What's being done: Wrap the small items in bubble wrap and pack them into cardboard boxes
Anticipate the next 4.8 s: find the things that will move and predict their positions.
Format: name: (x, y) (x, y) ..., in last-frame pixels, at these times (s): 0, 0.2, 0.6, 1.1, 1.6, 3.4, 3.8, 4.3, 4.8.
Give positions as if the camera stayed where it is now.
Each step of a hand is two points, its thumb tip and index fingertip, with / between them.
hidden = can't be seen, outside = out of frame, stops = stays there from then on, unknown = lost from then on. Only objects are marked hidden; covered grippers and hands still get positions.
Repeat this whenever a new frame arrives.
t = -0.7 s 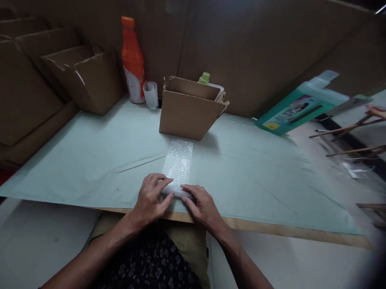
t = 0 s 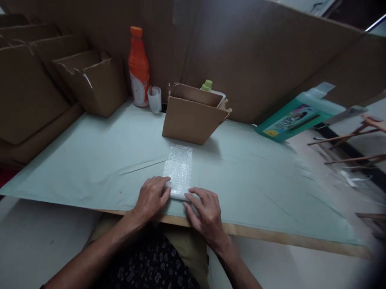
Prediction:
open cardboard box holding a white carton: (193, 116) (193, 116) (193, 116) (193, 116) (193, 116) (193, 153) (190, 153) (184, 149) (186, 154)
long creased bubble wrap strip: (179, 173) (177, 171) (178, 177) (182, 184) (179, 175) (276, 208) (228, 149) (215, 158) (214, 161)
left hand: (167, 187)/(171, 180) (168, 189)/(172, 181) (170, 186)/(174, 180) (169, 192)/(175, 184) (169, 180)/(162, 166) (162, 157)/(173, 154) (157, 159)/(168, 156) (157, 158)/(168, 156) (159, 156)/(168, 155)
right hand: (186, 198)/(182, 191) (183, 198)/(177, 192) (186, 198)/(183, 188) (186, 195)/(182, 189) (184, 187)/(182, 178) (301, 218)/(275, 196) (242, 143)/(242, 148) (218, 152)/(220, 159) (212, 158)/(214, 165)

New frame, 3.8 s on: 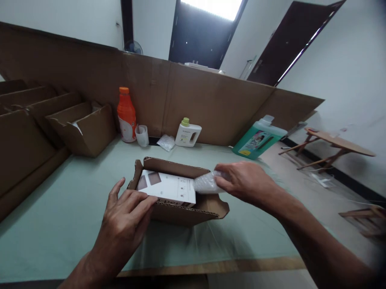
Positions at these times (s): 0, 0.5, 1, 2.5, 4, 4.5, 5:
open cardboard box holding a white carton: (176, 195) (172, 194) (173, 197) (137, 180) hidden (43, 160) (43, 160)
long creased bubble wrap strip: (208, 183) (200, 192) (199, 194) (161, 165) (58, 132) (58, 132) (48, 123)
left hand: (147, 205)/(157, 200) (147, 204)/(157, 201) (149, 202)/(156, 198) (111, 207)/(101, 197) unknown
right hand: (218, 177)/(219, 180) (202, 185)/(204, 191) (197, 191)/(200, 197) (158, 192)/(159, 185) unknown

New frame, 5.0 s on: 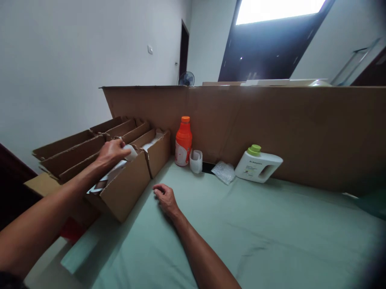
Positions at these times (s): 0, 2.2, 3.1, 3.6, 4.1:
long creased bubble wrap strip: (129, 152) (224, 180) (215, 183) (215, 183) (208, 185)
left hand: (129, 151)/(127, 151) (116, 147)/(113, 146) (136, 136)/(133, 135) unknown
right hand: (154, 190)/(152, 185) (202, 184)/(200, 181) (213, 183)/(216, 177) (213, 185)/(216, 180) (208, 180)/(220, 166)

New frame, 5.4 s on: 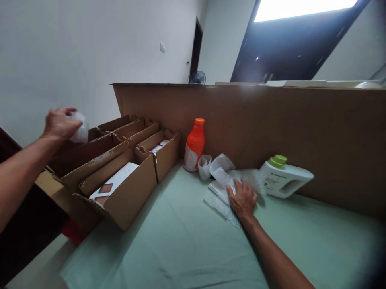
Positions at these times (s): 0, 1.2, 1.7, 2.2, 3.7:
clear bubble wrap strip: (78, 128) (228, 188) (227, 187) (227, 188) (224, 191)

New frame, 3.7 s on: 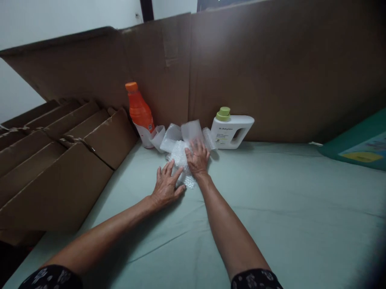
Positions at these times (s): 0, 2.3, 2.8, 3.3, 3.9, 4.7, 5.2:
open cardboard box holding a white carton: (54, 189) (54, 189) (34, 201) (192, 224) (222, 194) (226, 188) (223, 187)
clear bubble wrap strip: (180, 156) (174, 154) (174, 154) (174, 154) (174, 154) (174, 154) (172, 149)
curled bubble wrap piece: (192, 133) hidden (184, 132) stops

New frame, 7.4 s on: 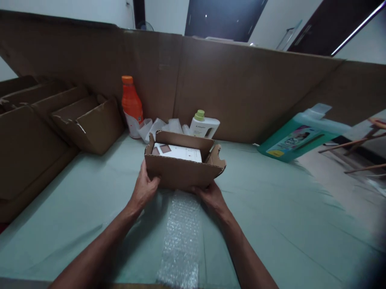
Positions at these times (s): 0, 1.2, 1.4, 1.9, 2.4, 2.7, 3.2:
open cardboard box holding a white carton: (181, 165) (180, 155) stops
long creased bubble wrap strip: hidden (120, 207) (125, 208) (129, 244) (121, 242) (116, 254) (151, 272)
left hand: (159, 176)/(153, 156) (110, 210)/(106, 195) (110, 200)/(113, 198) (125, 284)/(129, 265) (107, 250)/(109, 231) (101, 254)/(105, 235) (151, 232)/(159, 222)
right hand: (192, 186)/(197, 176) (180, 189)/(178, 184) (175, 204)/(173, 200) (149, 238)/(153, 214) (133, 256)/(128, 237) (128, 270)/(112, 273) outside

